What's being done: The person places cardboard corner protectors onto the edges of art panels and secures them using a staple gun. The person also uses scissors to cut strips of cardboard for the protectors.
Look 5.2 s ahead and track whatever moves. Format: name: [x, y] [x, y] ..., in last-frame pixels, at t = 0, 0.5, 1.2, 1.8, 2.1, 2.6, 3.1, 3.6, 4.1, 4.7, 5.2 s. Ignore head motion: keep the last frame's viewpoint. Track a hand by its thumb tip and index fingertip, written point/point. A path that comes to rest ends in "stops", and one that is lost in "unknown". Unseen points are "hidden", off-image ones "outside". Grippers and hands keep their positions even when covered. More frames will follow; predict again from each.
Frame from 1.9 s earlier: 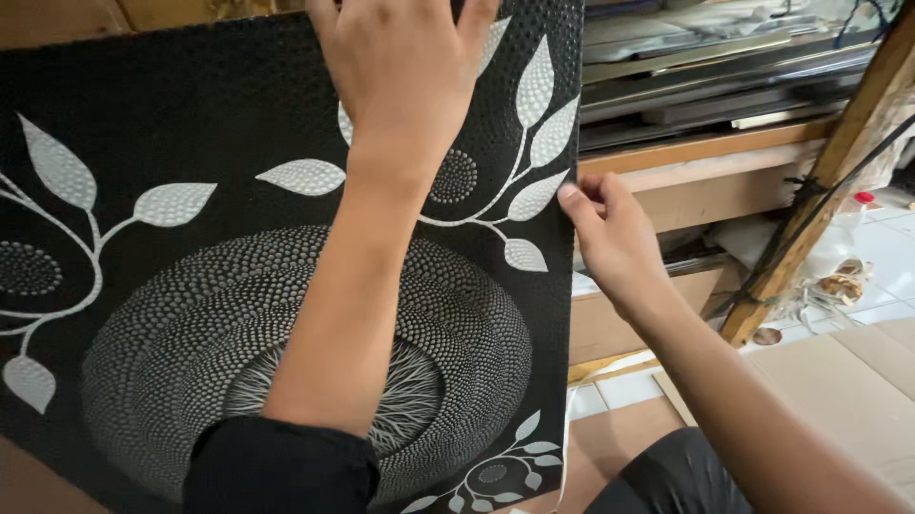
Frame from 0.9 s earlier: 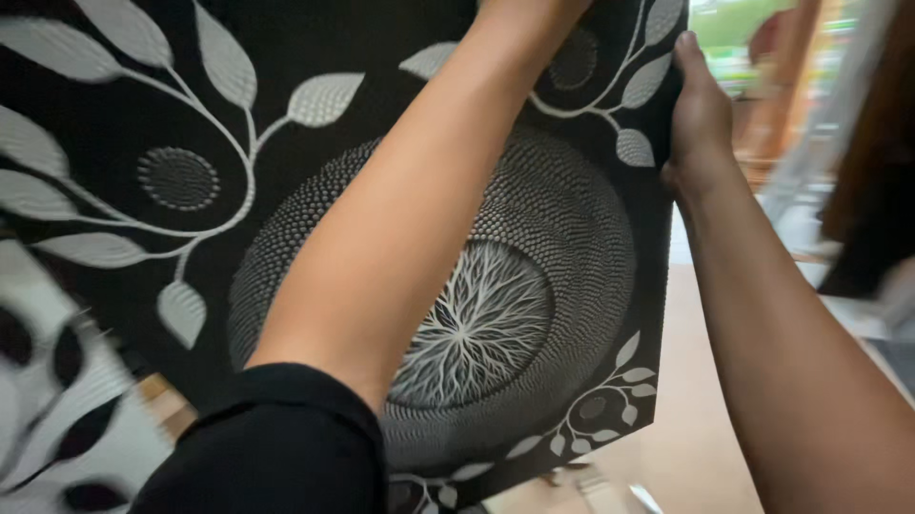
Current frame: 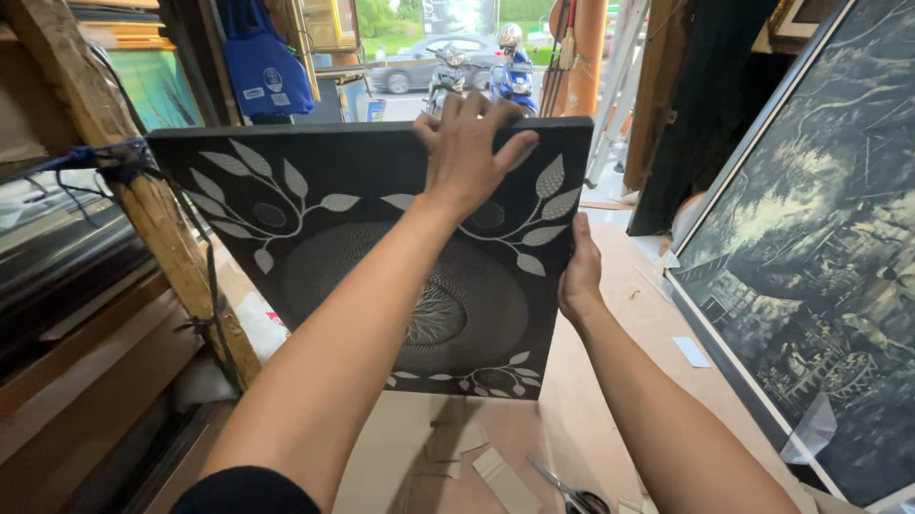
black canvas panel with silver leaf pattern: [407, 278] [408, 283] [468, 174] [461, 293] [458, 294] [447, 301] [449, 295] [448, 295] [442, 312] [435, 310] [444, 311]
creased cardboard strip: [503, 481] [503, 481] [503, 481] [503, 481] [503, 481] [503, 481] [503, 481] [503, 481] [503, 481] [482, 453] [664, 228]
left hand: [547, 133]/[529, 117] [554, 157]/[530, 115] outside [355, 193]/[328, 185] [453, 201]/[428, 210] [506, 242]/[484, 197] [511, 248]/[486, 191] [501, 257]/[483, 197] [508, 271]/[477, 214] [500, 270]/[469, 214] [500, 214]/[479, 207]
right hand: [585, 210]/[558, 202] [538, 301]/[563, 293] [572, 101]/[602, 106] [419, 239]/[441, 212] [479, 229]/[485, 195] [509, 268]/[524, 207] [499, 261]/[509, 221] [488, 259]/[496, 234] [468, 406]/[480, 389] [507, 459]/[504, 438] [682, 254]/[685, 253]

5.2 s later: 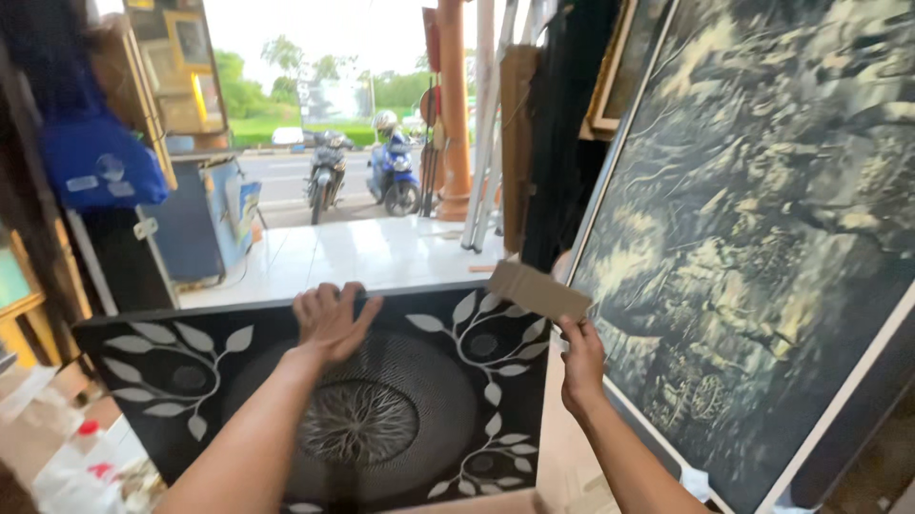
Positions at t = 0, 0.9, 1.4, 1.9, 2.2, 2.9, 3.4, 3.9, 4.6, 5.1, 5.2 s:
black canvas panel with silver leaf pattern: [343, 411] [378, 393] [383, 399] [377, 407] [375, 406] [382, 401] [480, 427] [476, 420] [465, 419] [458, 429] [450, 433]
creased cardboard strip: [539, 291] [584, 305] [600, 309] [581, 302] [581, 303] [583, 307] [615, 330] [608, 326] [600, 324] [603, 332] [602, 332]
metal staple gun: outside outside outside outside outside outside outside outside outside outside [691, 506]
left hand: [391, 299]/[369, 293] [565, 325]/[528, 296] [571, 331]/[530, 308] [567, 331]/[526, 310] [573, 340]/[543, 312] [570, 346]/[570, 336] [572, 341]/[558, 339] [565, 336]/[559, 331] [566, 337]/[559, 330] [572, 346]/[560, 339] [579, 351]/[568, 333]
right hand: [557, 315]/[560, 312] [583, 340]/[578, 345] [569, 361]/[603, 337] [558, 324]/[565, 311] [568, 321]/[565, 308] [634, 378]/[604, 372] outside outside outside outside [698, 489]/[695, 498]

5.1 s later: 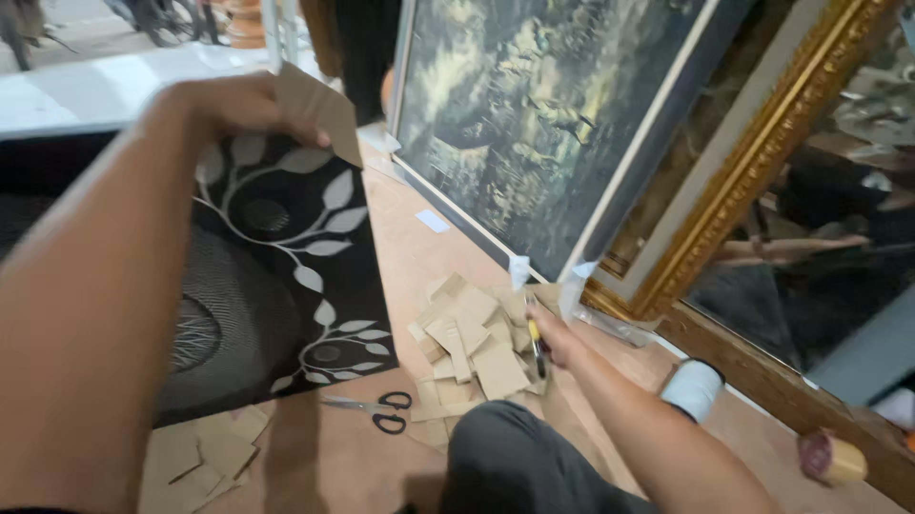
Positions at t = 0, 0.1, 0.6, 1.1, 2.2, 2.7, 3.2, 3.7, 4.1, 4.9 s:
black canvas panel with silver leaf pattern: [200, 293] [184, 301] [42, 387] outside outside outside outside [11, 355] [61, 306] [83, 283]
creased cardboard strip: [320, 111] [318, 116] [338, 268] outside outside outside [262, 495] [270, 241] [303, 175] [315, 146]
metal staple gun: [536, 336] [508, 291] [459, 241] [437, 439] [360, 448] [380, 459] [312, 385] [335, 213] [353, 166] [358, 141]
left hand: [337, 157]/[326, 153] [344, 161]/[336, 143] [347, 310]/[347, 253] outside/[294, 488] outside outside [233, 513]/[252, 478] [286, 259]/[258, 241] [324, 172]/[284, 168] [337, 124]/[298, 91]
right hand: [521, 315]/[524, 326] [497, 279]/[497, 288] [450, 171]/[434, 253] [384, 346]/[415, 442] [334, 405]/[362, 448] [340, 413]/[371, 449] [343, 412]/[324, 404] [324, 250]/[331, 252] [341, 166]/[353, 182] [316, 129]/[345, 166]

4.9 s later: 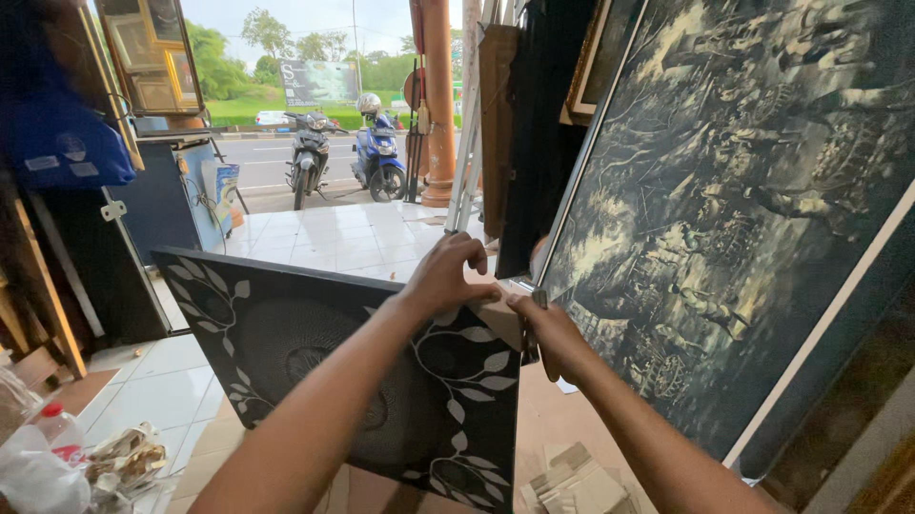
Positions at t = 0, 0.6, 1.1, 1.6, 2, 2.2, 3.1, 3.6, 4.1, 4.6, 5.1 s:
black canvas panel with silver leaf pattern: [343, 378] [338, 391] [274, 483] outside outside outside outside outside [350, 418] [374, 362] [390, 350]
creased cardboard strip: [499, 314] [512, 344] outside outside outside outside outside outside [486, 367] [508, 279] [525, 215]
metal staple gun: [530, 317] [536, 324] [477, 464] outside outside outside outside [368, 480] [441, 312] [518, 267] [497, 246]
left hand: [518, 303]/[496, 277] [501, 327]/[496, 332] outside outside outside outside outside outside [429, 342]/[391, 295] [355, 290]/[330, 261] [409, 245]/[365, 252]
right hand: [501, 303]/[511, 328] [522, 331]/[521, 337] [475, 441]/[493, 500] outside outside outside outside [356, 509]/outside [467, 368]/[455, 333] [529, 295]/[523, 274] [470, 270]/[504, 263]

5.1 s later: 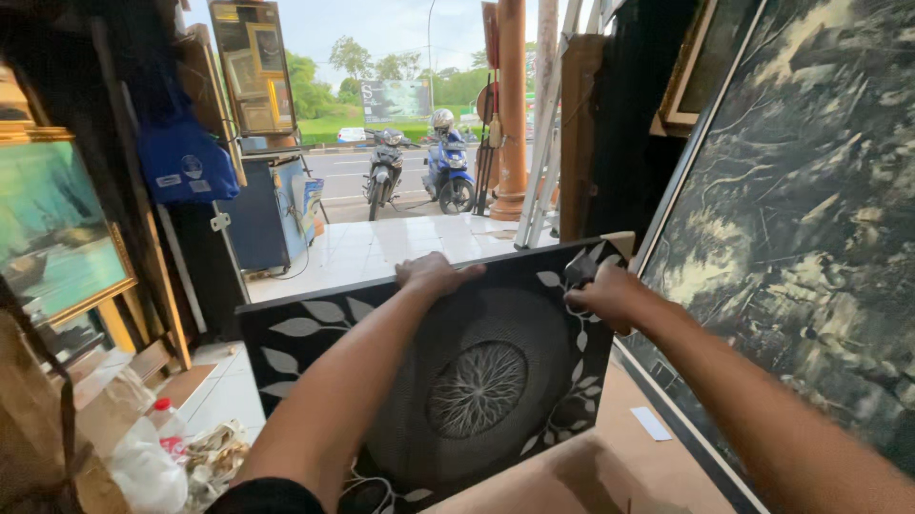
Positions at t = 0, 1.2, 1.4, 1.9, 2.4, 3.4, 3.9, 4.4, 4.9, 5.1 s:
black canvas panel with silver leaf pattern: [465, 383] [469, 397] [473, 396] [436, 395] [439, 391] [433, 418] [460, 427] [465, 430] [462, 418] [471, 410]
creased cardboard strip: [620, 243] hidden hidden hidden [533, 263] [542, 248] [589, 256] [584, 257] [569, 256] [576, 252]
creased cardboard strip: hidden hidden hidden outside outside [354, 451] [305, 402] [320, 397] [296, 391] [281, 414]
metal staple gun: [580, 273] outside outside outside outside hidden hidden hidden hidden hidden
left hand: [490, 272]/[441, 275] [435, 351]/[408, 288] [433, 348]/[403, 287] [406, 352]/[382, 288] [419, 346]/[395, 286] [238, 316]/[280, 327] [344, 437]/[304, 413] [339, 420]/[313, 412] [318, 405]/[305, 409] [325, 403]/[307, 415]
right hand: [556, 303]/[593, 295] outside outside outside outside [400, 424]/[392, 391] [339, 360]/[329, 334] [350, 365]/[340, 340] [317, 413]/[290, 365] [308, 396]/[291, 366]

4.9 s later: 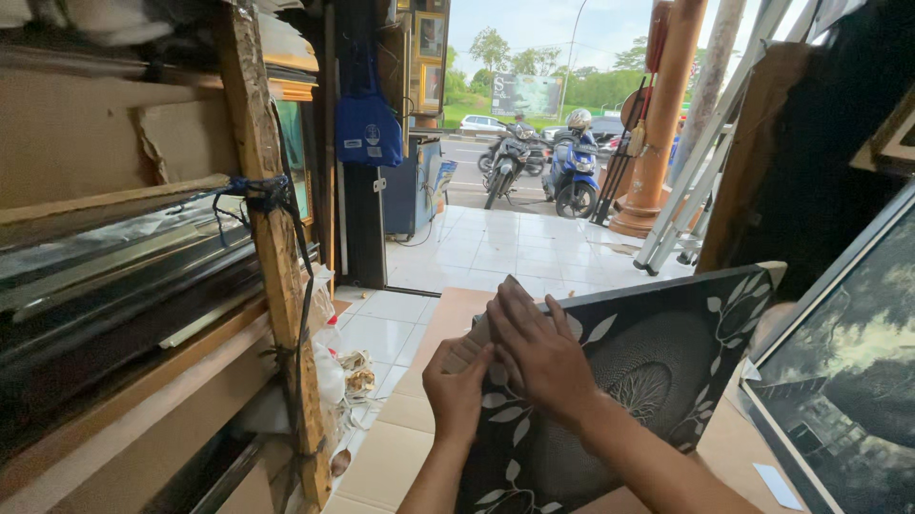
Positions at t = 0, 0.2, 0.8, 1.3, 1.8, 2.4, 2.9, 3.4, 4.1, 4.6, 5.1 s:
black canvas panel with silver leaf pattern: [622, 393] [630, 389] [627, 397] [604, 388] [603, 392] [634, 465] outside outside outside outside [637, 474]
creased cardboard strip: [773, 271] [780, 270] [773, 278] [756, 275] [742, 273] hidden hidden hidden hidden hidden hidden
creased cardboard strip: [483, 331] [468, 346] [477, 331] [462, 313] [456, 320] [530, 429] outside outside outside outside [502, 436]
metal staple gun: hidden hidden hidden outside outside [654, 376] outside outside outside outside [523, 339]
left hand: [494, 348]/[482, 348] [499, 348]/[482, 354] [499, 323]/[467, 323] [482, 304]/[456, 296] [473, 310]/[451, 304] [537, 461]/[523, 412] outside outside outside outside [529, 447]/[492, 423]
right hand: [495, 353]/[487, 309] [493, 337]/[479, 311] [514, 336]/[535, 285] outside outside [656, 376]/[672, 422] outside outside outside outside [501, 408]/[539, 368]

